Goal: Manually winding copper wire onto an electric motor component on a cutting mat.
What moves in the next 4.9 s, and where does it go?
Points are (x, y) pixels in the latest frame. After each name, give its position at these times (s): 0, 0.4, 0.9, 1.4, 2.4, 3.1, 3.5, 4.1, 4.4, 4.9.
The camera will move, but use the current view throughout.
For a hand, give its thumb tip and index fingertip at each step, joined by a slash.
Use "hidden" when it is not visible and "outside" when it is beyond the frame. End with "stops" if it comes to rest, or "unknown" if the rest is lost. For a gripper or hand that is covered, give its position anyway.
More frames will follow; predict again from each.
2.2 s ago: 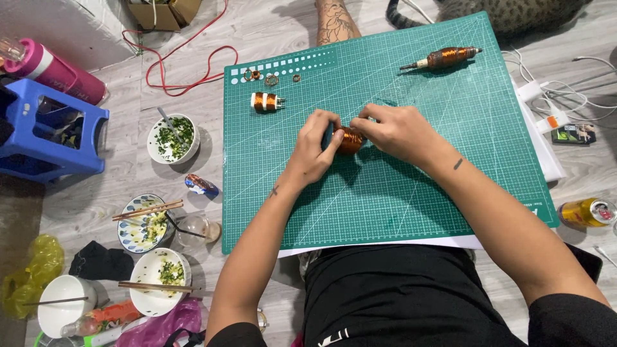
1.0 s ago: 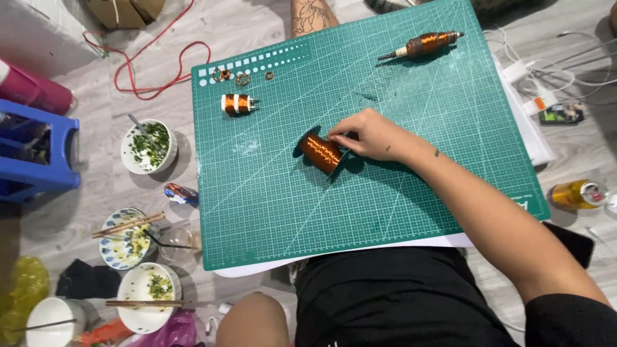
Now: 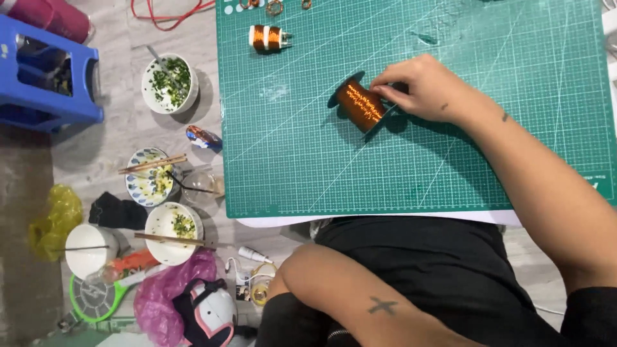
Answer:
blue spool of copper wire: (362, 106) (362, 110) (366, 113) (370, 116) (343, 80) (350, 80) (356, 82) (360, 86) (351, 82) (354, 84)
left hand: (318, 166)/(321, 161) (467, 221)/(474, 212) (367, 148)/(411, 108) (354, 127)/(379, 93) (339, 65)/(351, 56) (350, 68)/(363, 57) (359, 71)/(369, 59) (364, 76)/(374, 66) (354, 71)/(364, 59) (359, 73)/(371, 64)
right hand: (381, 91)/(374, 89) (381, 95)/(374, 94) (381, 98)/(367, 100) (385, 96)/(375, 93) (406, 39)/(394, 49) (434, 13)/(435, 54) (440, 25)/(436, 50) (438, 37)/(444, 62) (425, 69)/(442, 84) (431, 52)/(423, 35)

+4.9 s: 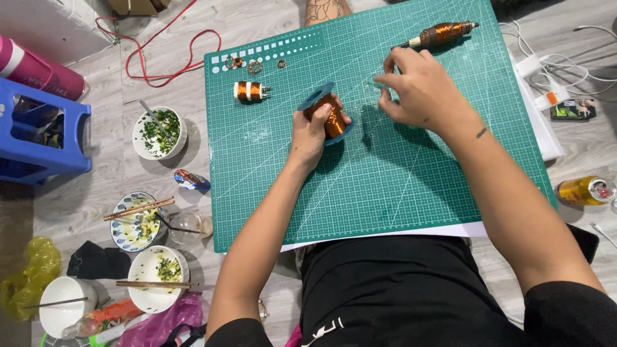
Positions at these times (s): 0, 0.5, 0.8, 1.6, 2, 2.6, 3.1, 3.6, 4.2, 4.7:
blue spool of copper wire: (327, 115) (329, 114) (330, 116) (330, 114) (330, 114) (327, 114) (321, 113) (313, 114) (318, 115) (322, 115)
left hand: (330, 105)/(340, 99) (331, 104)/(341, 99) (332, 105)/(342, 100) (331, 104)/(341, 99) (333, 104)/(343, 97) (331, 103)/(339, 98) (331, 105)/(334, 97) (334, 111)/(326, 101) (339, 111)/(332, 104) (341, 114)/(335, 99)
right hand: (385, 90)/(378, 78) (372, 76)/(365, 43) (385, 88)/(404, 82) (391, 77)/(378, 68) (394, 78)/(375, 75) (382, 85)/(368, 71) (392, 102)/(363, 94) (365, 97)/(351, 99) (341, 113)/(344, 112) (349, 107)/(342, 105)

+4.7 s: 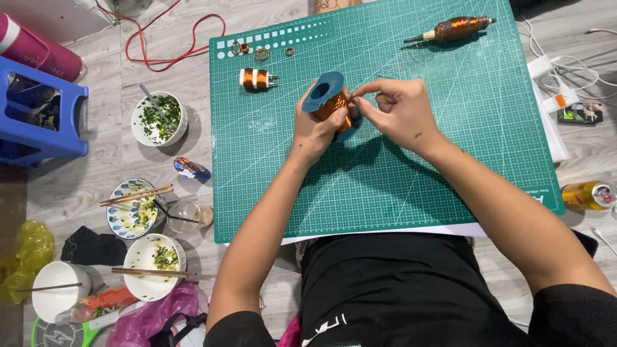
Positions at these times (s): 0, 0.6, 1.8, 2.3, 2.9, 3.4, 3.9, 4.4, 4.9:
blue spool of copper wire: (332, 106) (333, 101) (286, 82) (295, 89) (338, 105) (330, 97) (311, 91) (328, 98) (341, 98)
left hand: (352, 106)/(346, 90) (348, 100)/(344, 86) (313, 84)/(291, 65) (317, 95)/(300, 72) (359, 137)/(341, 101) (346, 121)/(334, 97) (329, 104)/(318, 82) (342, 105)/(319, 82) (323, 84)/(326, 80)
right hand: (360, 99)/(353, 97) (364, 96)/(358, 93) (370, 87)/(360, 91) (359, 135)/(358, 117) (354, 113)/(356, 111) (349, 116)/(345, 118) (357, 114)/(350, 116) (357, 115)/(348, 116) (367, 101)/(356, 101)

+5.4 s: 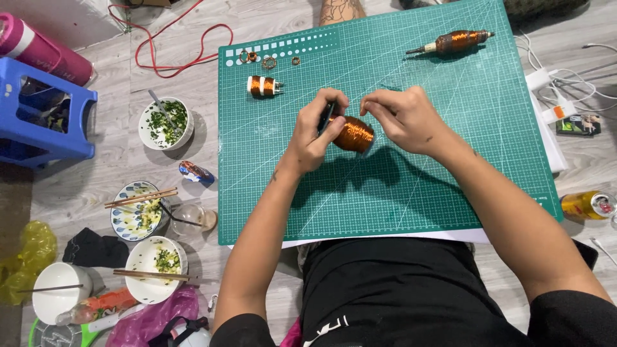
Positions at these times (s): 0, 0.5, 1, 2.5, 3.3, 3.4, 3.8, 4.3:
blue spool of copper wire: (350, 133) (321, 122) (305, 100) (323, 126) (318, 110) (318, 106) (343, 139) (332, 129)
left hand: (345, 118)/(351, 106) (301, 100)/(308, 98) (282, 89)/(282, 94) (307, 111)/(304, 106) (304, 101)/(298, 102) (305, 100)/(300, 99) (336, 131)/(330, 123) (330, 122)/(324, 118)
right hand: (370, 100)/(359, 109) (351, 121)/(339, 133) (338, 144)/(335, 149) (353, 129)/(353, 142) (337, 154)/(333, 157) (342, 154)/(337, 160) (362, 108)/(354, 116) (359, 117)/(345, 119)

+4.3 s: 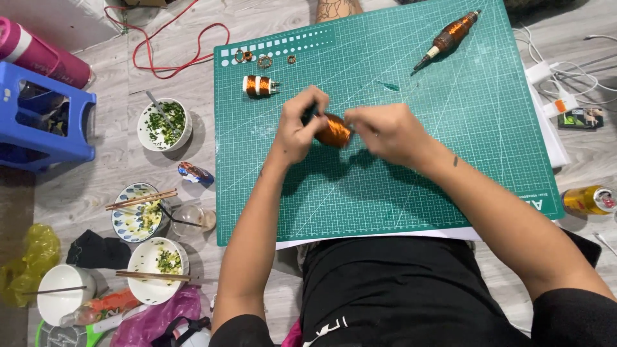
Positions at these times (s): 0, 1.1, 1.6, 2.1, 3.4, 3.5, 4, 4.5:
blue spool of copper wire: (330, 129) (325, 122) (342, 140) (324, 119) (333, 127) (350, 144) (327, 119) (315, 112)
left hand: (327, 122)/(321, 118) (310, 109)/(299, 109) (336, 130)/(328, 129) (312, 111)/(310, 111) (329, 121)/(325, 123) (345, 134)/(339, 136) (315, 112)/(313, 116) (298, 110)/(292, 110)
right hand: (356, 117)/(342, 119) (348, 134)/(347, 141) (365, 101)/(353, 107) (344, 139)/(338, 146) (350, 132)/(336, 137) (363, 104)/(347, 111) (346, 145)/(333, 151) (337, 158)/(324, 163)

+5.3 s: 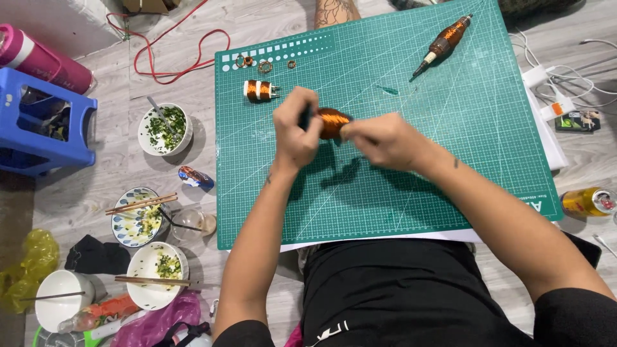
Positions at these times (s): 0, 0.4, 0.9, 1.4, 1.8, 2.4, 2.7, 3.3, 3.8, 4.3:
blue spool of copper wire: (330, 123) (329, 131) (343, 139) (331, 121) (338, 131) (329, 130) (329, 125) (329, 122) (319, 111) (336, 139)
copper-wound motor rotor with shaft: (445, 41) (443, 44) (426, 47) (413, 41) (390, 44) (359, 52) (345, 61) (314, 79) (294, 104) (274, 127)
left hand: (316, 121)/(316, 117) (312, 123)/(304, 116) (331, 134)/(331, 129) (316, 117)/(317, 113) (325, 126)/(317, 123) (313, 123)/(306, 120) (314, 119)/(314, 116) (314, 119)/(315, 115) (304, 108)/(295, 110) (326, 131)/(319, 124)
right hand: (353, 131)/(340, 135) (348, 140)/(349, 149) (363, 108)/(353, 113) (350, 139)/(344, 144) (353, 128)/(354, 140) (345, 151)/(351, 157) (355, 134)/(346, 141) (350, 139)/(338, 145) (339, 151)/(338, 153) (361, 110)/(349, 118)

